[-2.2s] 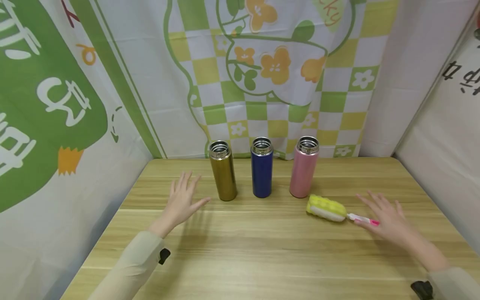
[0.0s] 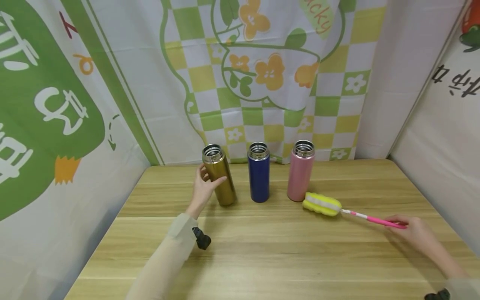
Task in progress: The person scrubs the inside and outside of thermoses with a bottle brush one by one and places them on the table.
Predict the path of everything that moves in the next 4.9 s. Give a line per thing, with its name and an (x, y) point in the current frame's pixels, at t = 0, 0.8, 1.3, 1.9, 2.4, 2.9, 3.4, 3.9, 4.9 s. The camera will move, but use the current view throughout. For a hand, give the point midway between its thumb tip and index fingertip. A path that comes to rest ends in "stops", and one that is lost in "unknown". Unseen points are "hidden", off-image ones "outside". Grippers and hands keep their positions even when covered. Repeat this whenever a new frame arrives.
gold thermos: (220, 177) (228, 192) (241, 203) (260, 216) (265, 222) stops
yellow sponge bottle brush with pink handle: (357, 215) (364, 208) (364, 196) (362, 175) (353, 165) (340, 157) (326, 149) (315, 140) (285, 143)
left hand: (211, 169) (220, 184) (233, 195) (252, 208) (257, 214) (259, 217) stops
right hand: (376, 222) (388, 211) (394, 191) (397, 171) (390, 153) (376, 134) (357, 116) (338, 97) (284, 103)

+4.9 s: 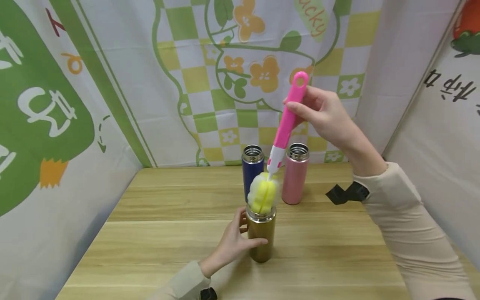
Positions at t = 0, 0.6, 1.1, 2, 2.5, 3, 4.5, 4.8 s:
gold thermos: (261, 230) (261, 230) (261, 230) (261, 229) (262, 229) (261, 228) (250, 217) (246, 217)
yellow sponge bottle brush with pink handle: (280, 148) (277, 154) (273, 160) (267, 175) (263, 205) (264, 210) (285, 203) (295, 199)
left hand: (253, 222) (253, 223) (254, 222) (253, 222) (254, 221) (253, 222) (247, 218) (244, 219)
right hand: (278, 106) (272, 119) (267, 125) (260, 140) (254, 171) (258, 179) (313, 182) (327, 180)

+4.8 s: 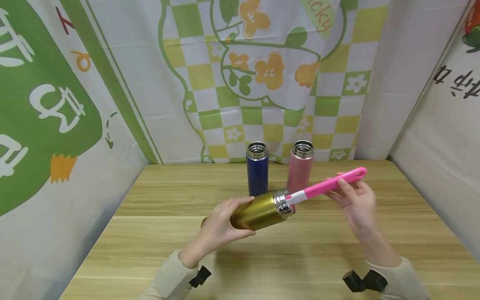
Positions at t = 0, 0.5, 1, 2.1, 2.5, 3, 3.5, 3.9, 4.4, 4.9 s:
yellow sponge bottle brush with pink handle: (299, 197) (307, 196) (317, 194) (283, 203) (283, 203) (293, 201) (306, 197) (313, 196) (317, 192) (290, 204)
right hand: (331, 178) (340, 175) (351, 175) (313, 190) (311, 186) (326, 184) (338, 178) (346, 178) (349, 175) (322, 186)

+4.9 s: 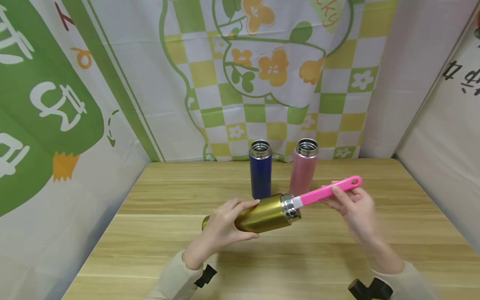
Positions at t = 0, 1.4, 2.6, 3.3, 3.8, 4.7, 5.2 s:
gold thermos: (252, 216) (247, 218) (240, 222) (235, 223) (226, 221) (231, 221) (231, 221)
yellow sponge bottle brush with pink handle: (293, 203) (310, 198) (324, 199) (339, 199) (356, 191) (337, 187) (337, 183)
left hand: (251, 217) (247, 219) (241, 223) (236, 224) (227, 222) (232, 223) (234, 223)
right hand: (326, 186) (343, 182) (358, 183) (375, 183) (392, 180) (370, 176) (372, 173)

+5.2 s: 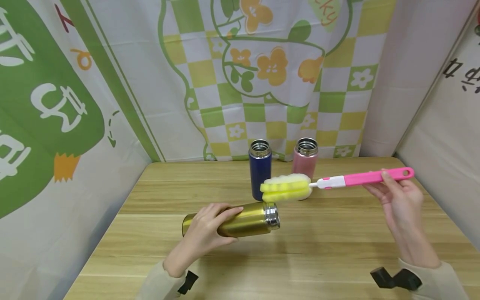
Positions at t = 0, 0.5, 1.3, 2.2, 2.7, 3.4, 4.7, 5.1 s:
gold thermos: (231, 221) (232, 221) (229, 214) (230, 212) (235, 213) (236, 211) (249, 214) (254, 214)
yellow sponge bottle brush with pink handle: (336, 182) (335, 183) (337, 196) (340, 198) (343, 190) (349, 189) (329, 175) (320, 170)
left hand: (233, 222) (236, 222) (232, 214) (230, 214) (231, 215) (227, 205) (232, 195) (236, 193)
right hand: (371, 172) (371, 173) (371, 181) (371, 182) (376, 180) (383, 182) (366, 172) (355, 168)

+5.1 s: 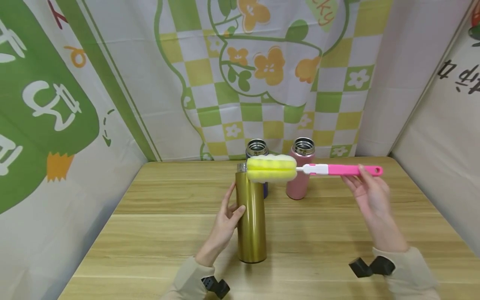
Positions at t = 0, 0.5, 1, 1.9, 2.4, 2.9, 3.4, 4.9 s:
gold thermos: (251, 213) (250, 204) (247, 197) (250, 201) (252, 206) (253, 208) (250, 203) (246, 204)
yellow sponge bottle brush with pink handle: (317, 169) (311, 183) (310, 201) (312, 198) (316, 174) (316, 166) (311, 184) hidden
left hand: (233, 193) (230, 185) (227, 179) (230, 182) stops
right hand: (351, 168) (342, 176) (339, 187) (339, 181) (347, 166) (348, 164) (341, 176) unknown

